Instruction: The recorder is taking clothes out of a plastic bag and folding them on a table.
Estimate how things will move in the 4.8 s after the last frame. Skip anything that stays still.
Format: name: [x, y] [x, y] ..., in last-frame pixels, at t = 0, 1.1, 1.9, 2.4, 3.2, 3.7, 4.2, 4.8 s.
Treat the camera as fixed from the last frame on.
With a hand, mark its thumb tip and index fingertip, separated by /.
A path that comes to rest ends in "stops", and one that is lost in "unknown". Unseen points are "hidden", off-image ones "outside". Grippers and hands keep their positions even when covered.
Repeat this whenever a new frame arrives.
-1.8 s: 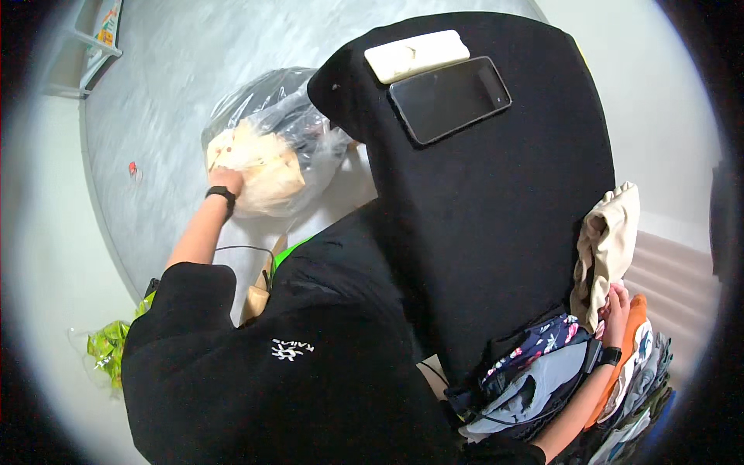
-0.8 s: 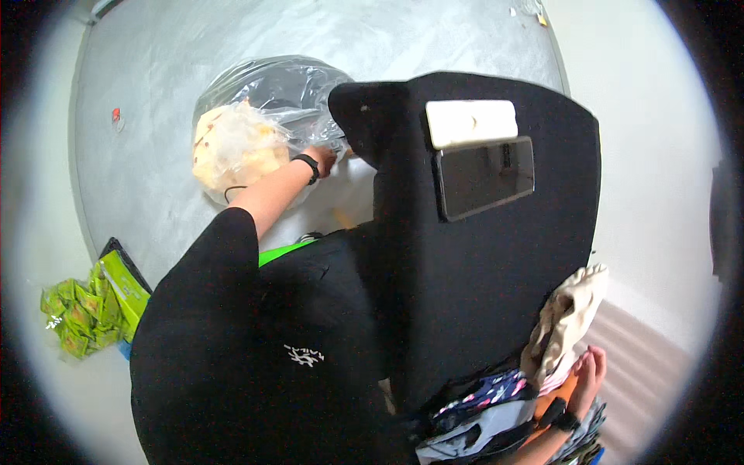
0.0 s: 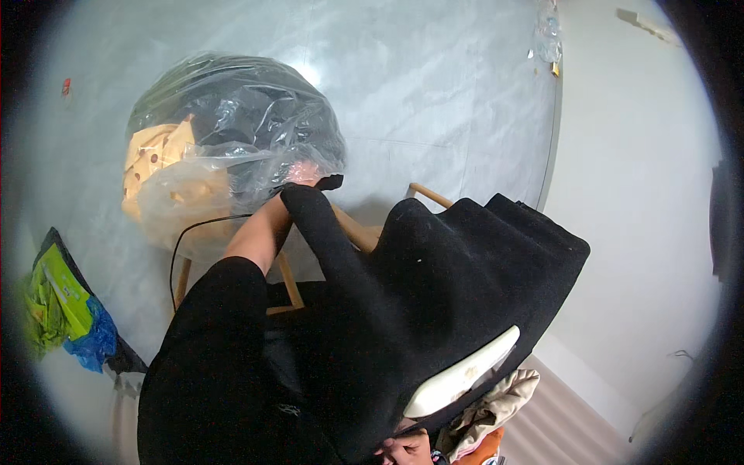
clear plastic bag: [232, 151] [211, 144] outside outside [142, 303] [154, 216] [158, 264] [157, 277]
black garment: [325, 183] [321, 150] hidden [200, 320] [233, 302] outside [201, 267] [201, 267]
left hand: [316, 178]/[319, 172] [281, 125]/[294, 124] unknown
right hand: [387, 437]/[382, 455] [381, 426]/[368, 440] outside outside [281, 293]/[291, 265] [305, 405]/[335, 391] [215, 256]/[236, 216] [198, 276]/[182, 242]

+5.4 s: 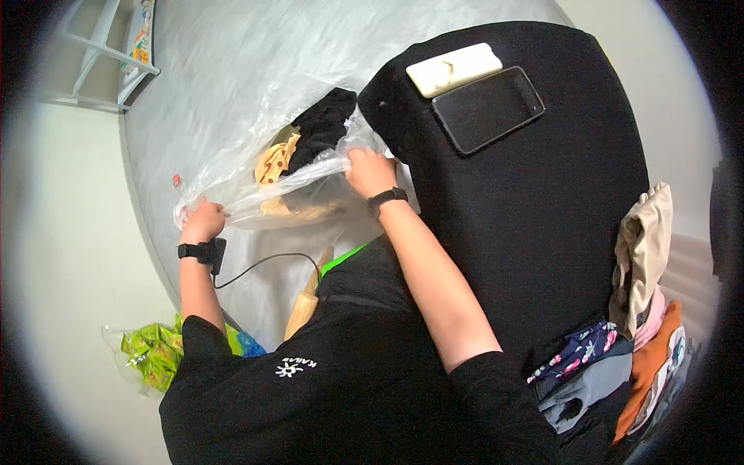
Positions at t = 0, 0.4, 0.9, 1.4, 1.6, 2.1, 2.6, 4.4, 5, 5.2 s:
clear plastic bag: [285, 163] [284, 159] [309, 165] [308, 178] [313, 167] [320, 165] [320, 178] [313, 173] [319, 165] [320, 154]
left hand: [217, 213]/[221, 209] [267, 164]/[280, 170] [345, 196]/[348, 180] [397, 226]/[413, 208] [397, 219]/[406, 206] [376, 191]/[375, 185] [351, 196]/[350, 195] [308, 177]/[304, 179] [387, 145]/[385, 145] [384, 123]/[383, 123]
right hand: [357, 164]/[355, 163] [352, 182]/[353, 174] [380, 198]/[383, 187] [383, 208]/[386, 187] [393, 206]/[397, 187] [482, 226]/[482, 219] [495, 228]/[500, 223] [506, 226]/[510, 225] stops

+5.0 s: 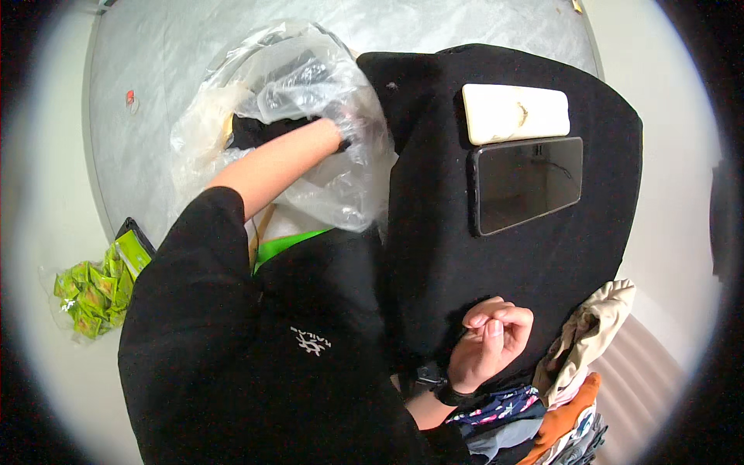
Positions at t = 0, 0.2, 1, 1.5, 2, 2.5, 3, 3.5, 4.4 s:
black garment: [265, 131] [265, 131] [265, 131] [265, 131] [265, 131] [265, 131] [265, 131] [295, 123] [305, 131]
left hand: [369, 119]/[367, 117] [375, 95]/[374, 94] [321, 143]/[318, 139] [316, 137]/[312, 132] [304, 136]/[301, 133] [280, 139]/[276, 135] [267, 106]/[268, 64] [276, 116]/[288, 99] [278, 149]/[293, 143]
right hand: [495, 318]/[497, 313] [493, 320]/[495, 315] [501, 327]/[503, 324] [504, 326]/[505, 321] [478, 317]/[485, 311] [323, 162]/[324, 147] [362, 138]/[379, 100] [362, 124]/[385, 83] [366, 121]/[384, 64]

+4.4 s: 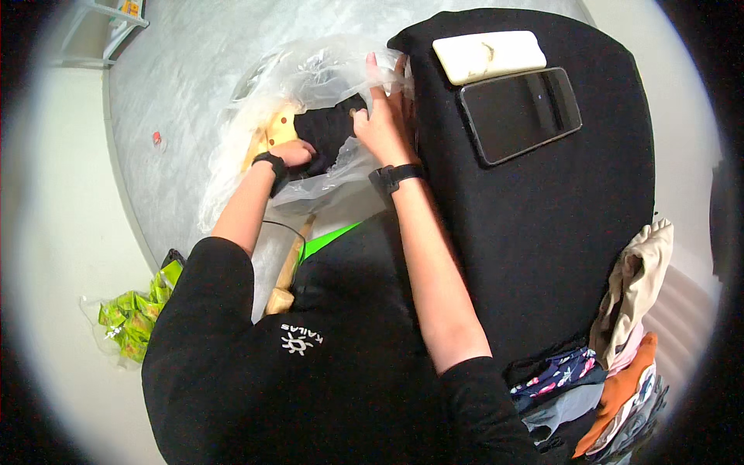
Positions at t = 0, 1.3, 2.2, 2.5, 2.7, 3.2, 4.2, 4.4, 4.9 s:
clear plastic bag: [308, 128] [291, 103] [289, 106] [293, 103] [291, 102] [283, 103] [314, 158] [325, 178] [325, 178]
black garment: [325, 134] [314, 154] [314, 154] [314, 154] [314, 154] [314, 154] hidden hidden hidden
yellow dotted garment: hidden [263, 135] [279, 150] stops
olive green zip jacket: hidden hidden hidden hidden hidden [254, 97] [252, 419] [661, 392] [574, 311]
left hand: [305, 157]/[318, 150] [289, 137]/[286, 127] [288, 149]/[282, 144] [285, 138]/[276, 132] [281, 136]/[271, 130] [264, 116]/[254, 110] unknown
right hand: [373, 107]/[375, 53] [357, 118]/[371, 75] [358, 110]/[374, 55] [358, 112]/[375, 58] [359, 114]/[376, 61] [351, 111]/[365, 62] [468, 317]/[479, 284] unknown

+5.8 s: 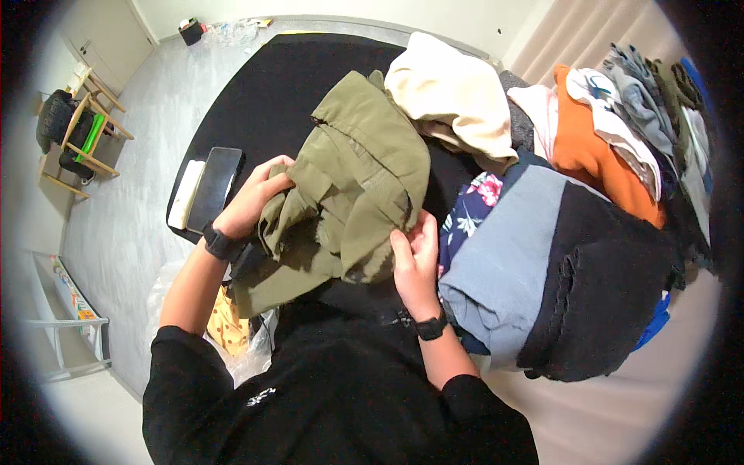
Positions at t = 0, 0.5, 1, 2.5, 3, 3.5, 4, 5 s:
olive green zip jacket: [343, 192] [352, 184] [339, 202] [310, 168] [313, 130] [334, 103] [300, 228] [366, 143]
left hand: [296, 177]/[302, 179] [294, 190]/[295, 186] [271, 179]/[278, 174] [186, 35]/[204, 30] [129, 42]/[132, 15] [61, 51]/[80, 24] outside [213, 103]/outside
right hand: [395, 232]/[408, 206] [404, 235]/[404, 217] [419, 236]/[416, 201] [474, 101]/[484, 98] [587, 83]/[575, 67] unknown

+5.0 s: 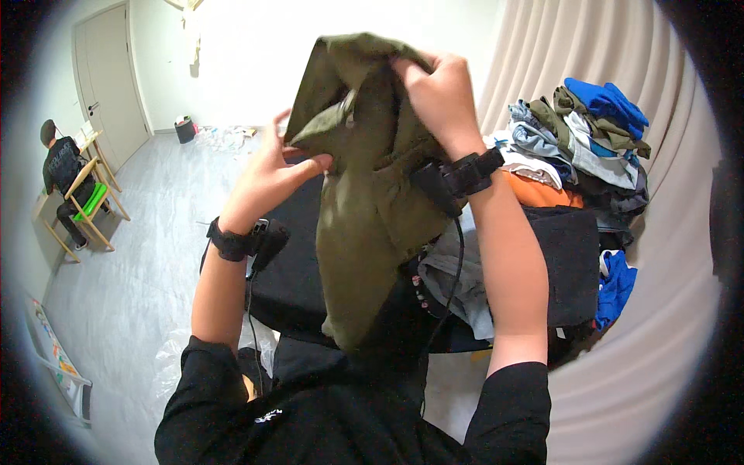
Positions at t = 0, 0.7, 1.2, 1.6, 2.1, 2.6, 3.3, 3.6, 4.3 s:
olive green zip jacket: [372, 174] [365, 176] [333, 242] [331, 251] [324, 254] stops
left hand: [326, 155]/[293, 110] [189, 42]/[222, 40] [275, 139]/[269, 139] [256, 218]/[249, 211] [245, 188]/[238, 188] [215, 224]/[221, 220] [332, 372]/[354, 384] [359, 395]/[361, 413] [357, 385]/[351, 403]
right hand: [401, 60]/[400, 59] outside [398, 142]/[411, 137] [421, 223]/[423, 210] [464, 152]/[465, 152] [454, 157]/[456, 152] [450, 162]/[448, 159] stops

